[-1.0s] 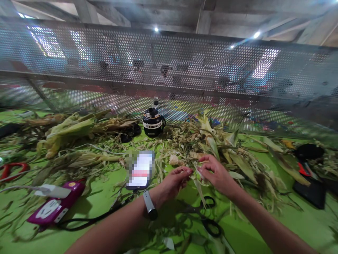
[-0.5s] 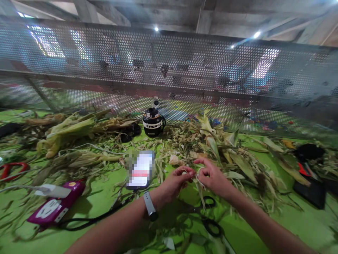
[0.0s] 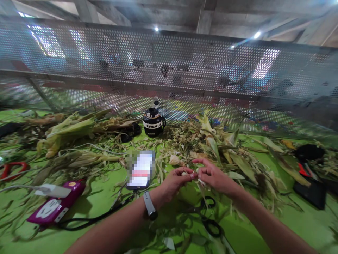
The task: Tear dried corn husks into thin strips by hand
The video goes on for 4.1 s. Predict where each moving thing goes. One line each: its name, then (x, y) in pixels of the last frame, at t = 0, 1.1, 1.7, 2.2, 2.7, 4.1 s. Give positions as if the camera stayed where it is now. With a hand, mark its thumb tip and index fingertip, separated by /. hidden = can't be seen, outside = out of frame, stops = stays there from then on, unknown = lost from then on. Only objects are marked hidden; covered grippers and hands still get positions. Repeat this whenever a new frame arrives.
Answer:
pale corn husk strip: (198, 181) (196, 177) (194, 175) (195, 177) (191, 169) (193, 168)
left hand: (196, 177)/(193, 174) (195, 173)/(192, 170) (190, 169)/(188, 170) (192, 170)/(189, 171) (185, 164)/(185, 169) (189, 162)/(192, 170)
right hand: (197, 176)/(192, 165) (198, 172)/(192, 164) (197, 171)/(193, 165) (197, 173)/(192, 165) (203, 173)/(192, 168) (194, 168)/(195, 169)

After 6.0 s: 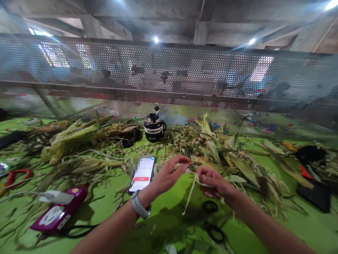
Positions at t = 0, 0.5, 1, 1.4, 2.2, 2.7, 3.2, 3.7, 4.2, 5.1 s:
pale corn husk strip: (194, 185) (191, 192) (199, 184) (197, 194) (194, 189) (191, 188) (189, 171) (192, 177) (194, 182) (192, 194)
left hand: (187, 166)/(190, 164) (194, 177)/(192, 180) (192, 174)/(190, 180) (195, 174)/(191, 182) (192, 169)/(189, 177) (192, 170)/(187, 178) (189, 165)/(186, 166) (192, 168)/(189, 170) (189, 166)/(188, 168) (198, 181)/(196, 183)
right hand: (201, 177)/(200, 178) (197, 176)/(197, 178) (200, 171)/(201, 175) (198, 172)/(199, 176) (197, 175)/(197, 176) (197, 172)/(196, 174) (187, 189)/(192, 196) (192, 180)/(192, 180) (195, 183)/(196, 189) (198, 175)/(192, 174)

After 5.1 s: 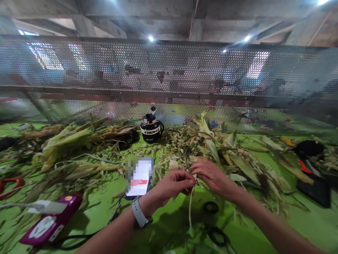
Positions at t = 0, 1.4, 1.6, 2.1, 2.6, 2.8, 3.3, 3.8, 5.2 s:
pale corn husk strip: (191, 196) (195, 178) (202, 173) (192, 184) (188, 186) (184, 190) (187, 191) (187, 193) (199, 190)
left hand: (197, 183)/(195, 185) (187, 168)/(185, 173) (188, 168)/(187, 172) (190, 172)/(188, 177) (194, 175)/(192, 171) (195, 176)/(194, 173) (197, 180)/(196, 176) (198, 181)/(196, 176) (193, 173)/(191, 178)
right hand: (197, 176)/(191, 175) (200, 172)/(201, 178) (206, 166)/(201, 165) (200, 168)/(197, 164) (185, 192)/(188, 198) (189, 191)/(192, 198) (186, 196)/(190, 204) (183, 201)/(190, 211) (196, 183)/(198, 186)

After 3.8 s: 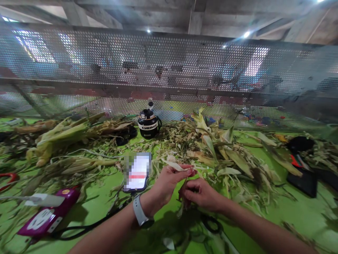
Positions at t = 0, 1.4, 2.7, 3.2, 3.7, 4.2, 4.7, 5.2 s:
pale corn husk strip: (184, 185) (196, 182) (177, 189) (178, 176) (184, 173) (183, 162) (184, 170) (185, 175)
left hand: (195, 173)/(193, 169) (190, 166)/(188, 171) (181, 170)/(181, 168) (179, 168)/(178, 168) (185, 174)/(185, 174) (180, 170)/(178, 169) (183, 177)/(184, 176) (187, 181)/(186, 178)
right hand: (180, 193)/(186, 202) (192, 176)/(194, 179) (186, 178)/(188, 178) (181, 179)/(186, 186) (187, 171)/(188, 174) (187, 169)/(190, 157) (189, 174)/(189, 175) (191, 181)/(187, 180)

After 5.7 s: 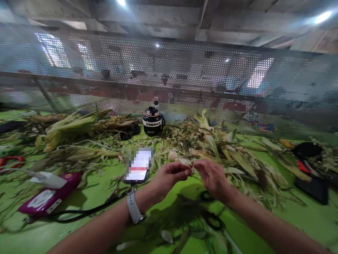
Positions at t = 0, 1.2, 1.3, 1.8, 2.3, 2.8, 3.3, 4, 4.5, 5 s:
pale corn husk strip: (191, 167) (190, 166) (189, 167) (186, 168) (186, 168) (179, 175) (184, 170) (185, 169) (185, 167) (188, 164)
left hand: (193, 175)/(191, 173) (190, 171)/(186, 169) (187, 169)/(184, 167) (180, 162)/(178, 162) (180, 162)/(177, 161) (183, 166)/(178, 161) (187, 176)/(186, 175) (186, 166)/(183, 170) (187, 164)/(182, 168) (189, 165)/(185, 168)
right hand: (196, 165)/(194, 167) (194, 161)/(192, 164) (191, 162)/(190, 165) (194, 163)/(192, 163) (189, 166)/(191, 173) (188, 181)/(186, 181) (191, 174)/(188, 172) (196, 174)/(189, 175) (190, 173)/(188, 173) (191, 163)/(192, 168)

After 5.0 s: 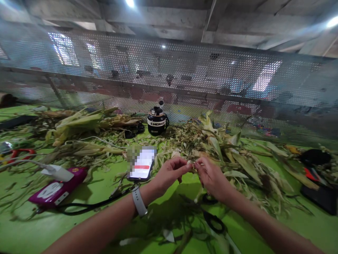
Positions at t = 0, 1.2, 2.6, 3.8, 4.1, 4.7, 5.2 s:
pale corn husk strip: (192, 165) (193, 165) (192, 169) (199, 182) (198, 179) (192, 166) (187, 171)
left hand: (193, 166)/(189, 169) (190, 168)/(186, 168) (194, 173)/(187, 172) (205, 204)/(204, 205) (199, 197)/(203, 198) (196, 172)/(190, 180) (186, 159)/(181, 170)
right hand: (195, 164)/(196, 169) (198, 164)/(190, 161) (194, 168)/(193, 164) (193, 164)/(194, 165) (192, 163)/(193, 166) (192, 155)/(192, 162) (188, 165)/(190, 173)

